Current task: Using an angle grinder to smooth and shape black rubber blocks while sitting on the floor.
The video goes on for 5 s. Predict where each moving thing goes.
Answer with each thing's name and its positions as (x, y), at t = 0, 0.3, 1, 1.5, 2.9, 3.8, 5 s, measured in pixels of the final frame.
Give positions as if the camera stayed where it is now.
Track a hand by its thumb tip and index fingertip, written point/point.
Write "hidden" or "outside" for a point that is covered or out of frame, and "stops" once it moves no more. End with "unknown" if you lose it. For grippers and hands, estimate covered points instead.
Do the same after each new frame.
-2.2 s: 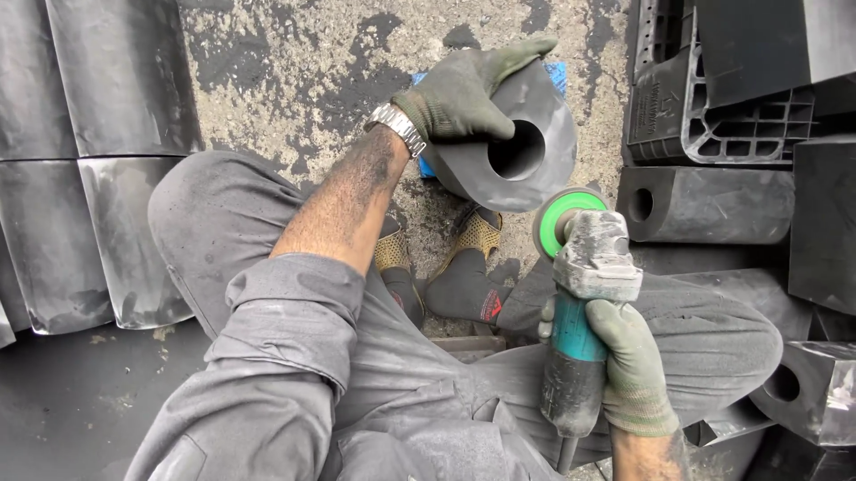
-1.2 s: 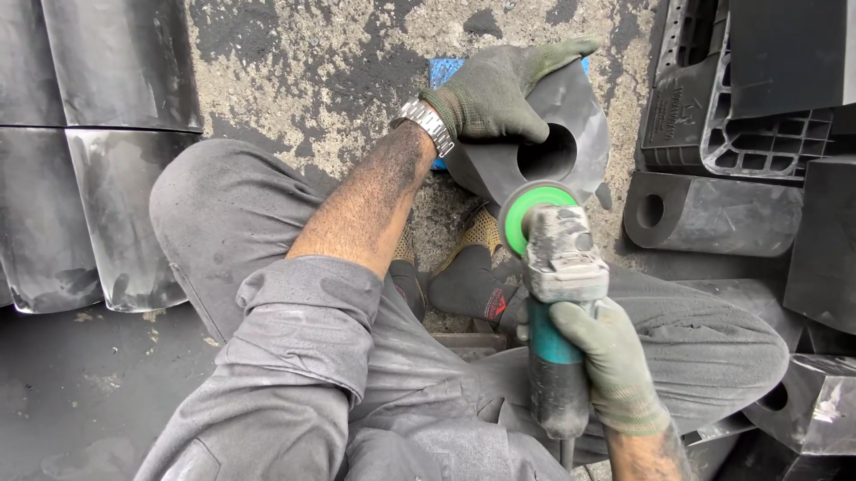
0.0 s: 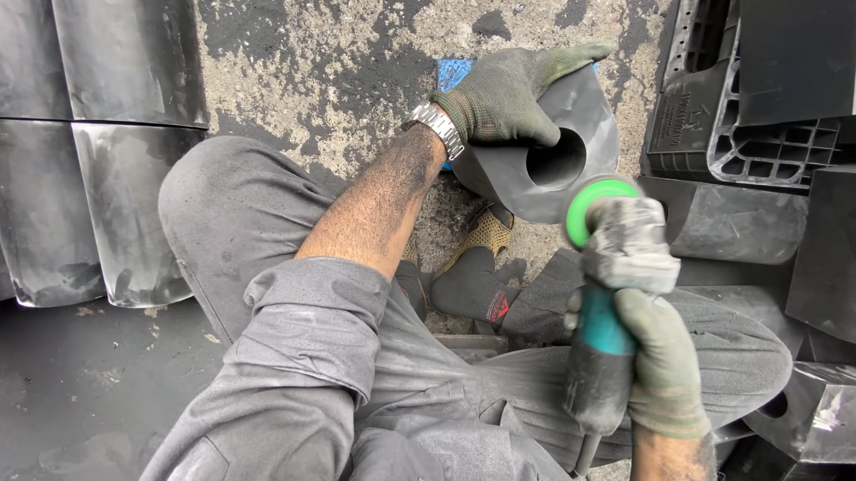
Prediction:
teal angle grinder with green disc: (611, 302) (565, 303) (625, 291) (620, 298) (597, 299) (550, 297) (564, 302)
left hand: (550, 145)/(603, 46) (541, 143)/(603, 43) (544, 145)/(605, 41) (545, 146)/(599, 42) (554, 151)/(610, 42) (555, 146)/(602, 36) (538, 108)/(560, 56)
right hand: (626, 295)/(589, 281) (568, 297)/(542, 291) (649, 279)/(603, 265) (641, 286)/(599, 268) (609, 289)/(569, 271) (550, 288)/(527, 284) (572, 286)/(542, 276)

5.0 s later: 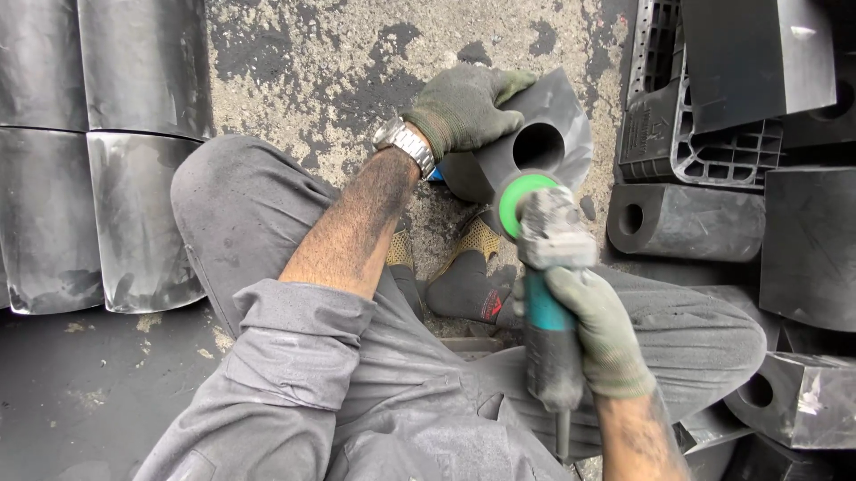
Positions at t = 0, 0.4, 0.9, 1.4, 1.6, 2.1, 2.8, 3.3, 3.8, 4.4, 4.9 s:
teal angle grinder with green disc: (551, 290) (617, 301) (570, 302) (573, 297) (623, 292) (559, 305) (573, 286) (570, 288) (578, 283) (597, 257) (614, 260)
black rubber block with hole: (524, 140) (534, 144) (520, 147) (515, 143) (519, 138) (520, 134) (513, 138) (513, 138) (513, 136) (512, 135) (499, 140)
left hand: (517, 122)/(533, 79) (507, 136)/(515, 74) (523, 125)/(554, 79) (526, 126)/(554, 79) (524, 116)/(543, 62) (513, 126)/(511, 12) (510, 130)/(534, 28) (514, 130)/(535, 30) (510, 129)/(534, 29) (516, 131)/(535, 29) (501, 131)/(546, 44)
right hand: (557, 272)/(530, 270) (642, 290)/(599, 272) (578, 287)/(554, 279) (580, 284)/(551, 278) (658, 278)/(606, 262) (564, 298)/(540, 287) (579, 276)/(554, 270) (576, 278)/(550, 270) (582, 273)/(557, 260) (608, 246)/(576, 238) (638, 244)/(598, 238)

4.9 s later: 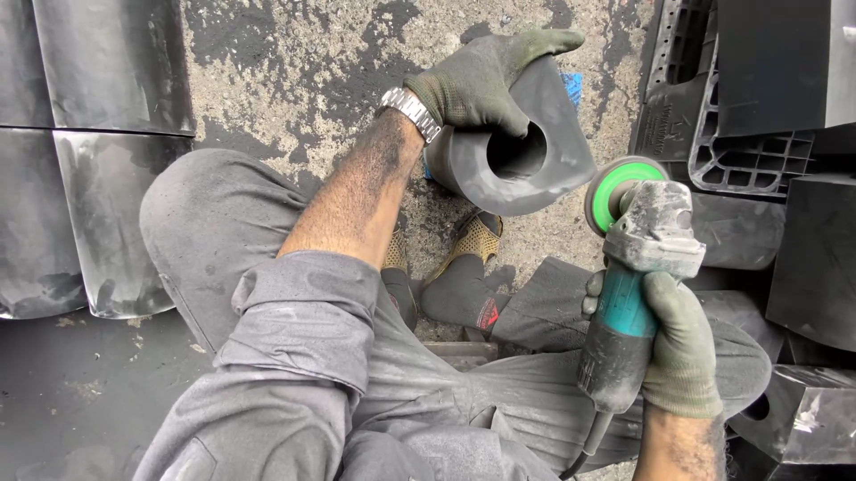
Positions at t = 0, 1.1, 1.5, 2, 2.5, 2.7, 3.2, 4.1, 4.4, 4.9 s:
teal angle grinder with green disc: (631, 287) (553, 293) (540, 286) (541, 273) (549, 264) (520, 249) (612, 266) (591, 261) (692, 304) (682, 364)
black rubber block with hole: (514, 142) (510, 142) (506, 138) (505, 133) (507, 133) (506, 129) (512, 136) (504, 138) (523, 144) (527, 156)
left hand: (517, 132)/(576, 33) (527, 143)/(570, 40) (554, 73)/(573, 44) (543, 49)/(568, 49) (543, 38)/(568, 47) (542, 38)/(566, 48) (545, 38)/(569, 47) (541, 42)/(561, 43) (561, 77)/(553, 8) (581, 310)/(583, 279)
right hand: (662, 276)/(614, 259) (556, 285)/(535, 275) (539, 278)/(520, 274) (546, 258)/(523, 256) (561, 247)/(530, 247) (525, 231)/(500, 235) (645, 245)/(595, 233) (613, 239)/(575, 227) (759, 296)/(688, 265) (743, 374)/(671, 335)

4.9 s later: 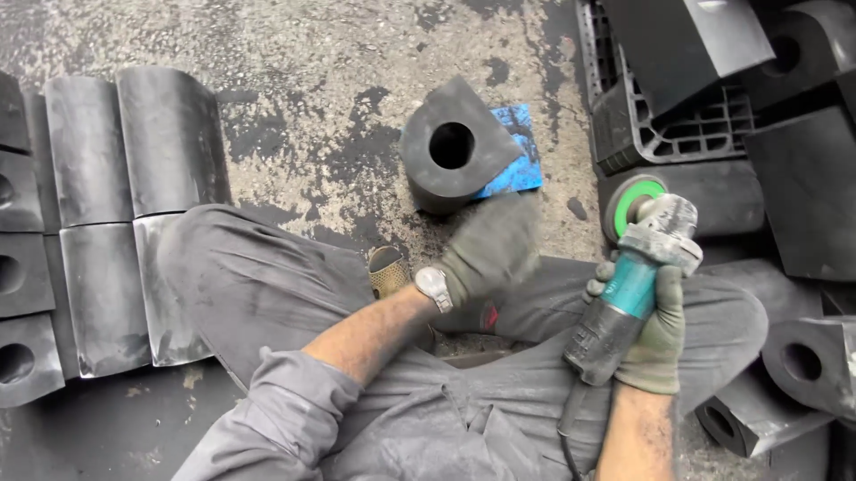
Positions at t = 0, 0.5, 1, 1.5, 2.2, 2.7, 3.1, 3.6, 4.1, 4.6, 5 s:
teal angle grinder with green disc: (633, 281) (620, 286) (613, 277) (606, 270) (529, 213) (413, 184) (395, 186) (402, 186) (454, 178) (400, 185) (423, 182)
black rubber block with hole: (455, 147) (471, 132) (470, 150) (469, 160) (473, 154) stops
left hand: (534, 256)/(532, 233) (520, 174)/(471, 169) (416, 135)/(407, 144) (417, 150)/(419, 183) (460, 204)/(477, 217) (415, 201)/(421, 219) (393, 196)/(408, 218) (401, 195)/(410, 220) (460, 192)/(456, 218) (399, 193)/(410, 215) (421, 194)/(426, 218)
right hand: (681, 271)/(618, 260) (663, 268)/(608, 255) (648, 256)/(598, 248) (640, 251)/(591, 243) (535, 193)/(517, 194) (396, 162)/(400, 168) (380, 165)/(386, 176) (390, 162)/(390, 174) (452, 153)/(446, 166) (386, 161)/(387, 174) (415, 160)/(414, 174)

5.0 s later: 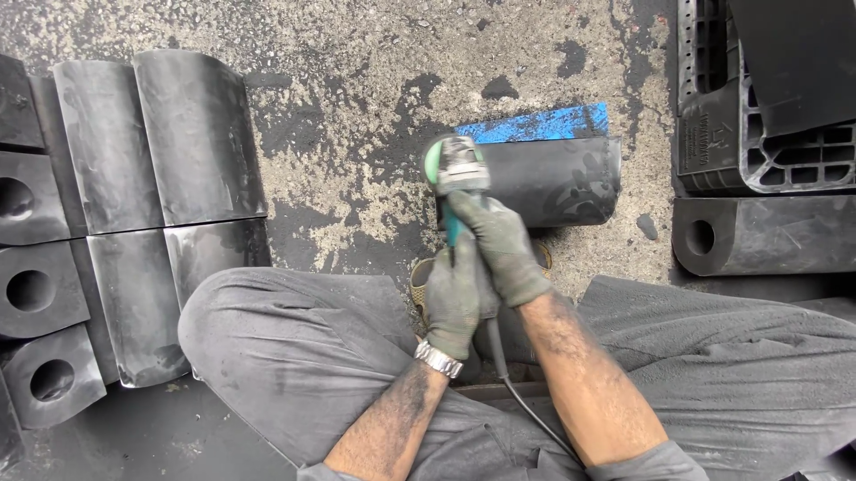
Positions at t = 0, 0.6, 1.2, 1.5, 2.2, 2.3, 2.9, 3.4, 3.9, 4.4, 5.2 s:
teal angle grinder with green disc: (464, 218) (454, 219) (563, 218) (521, 213) (617, 210) (625, 210) (600, 213) (825, 325) (838, 378) (795, 361) (734, 322)
black rubber block with hole: (530, 183) (530, 183) (530, 183) (530, 183) (530, 183) (530, 183) (530, 183) (530, 183) (530, 183) (511, 190) (392, 190)
left hand: (463, 237)/(464, 252) (456, 238)/(462, 253) (564, 235)/(545, 257) (525, 234)/(517, 250) (617, 225)/(583, 247) (631, 229)/(591, 247) (601, 230)/(573, 249) (783, 414)/(706, 347) (643, 273)/(646, 238) (575, 208)/(573, 196) (436, 233)/(394, 203)
right hand: (457, 199)/(454, 207) (445, 197)/(441, 203) (575, 193)/(556, 197) (522, 190)/(512, 198) (640, 183)/(608, 187) (652, 183)/(618, 185) (617, 183)/(587, 193) outside/(792, 285) outside/(798, 333) (831, 376)/(753, 323) (753, 329)/(695, 295)

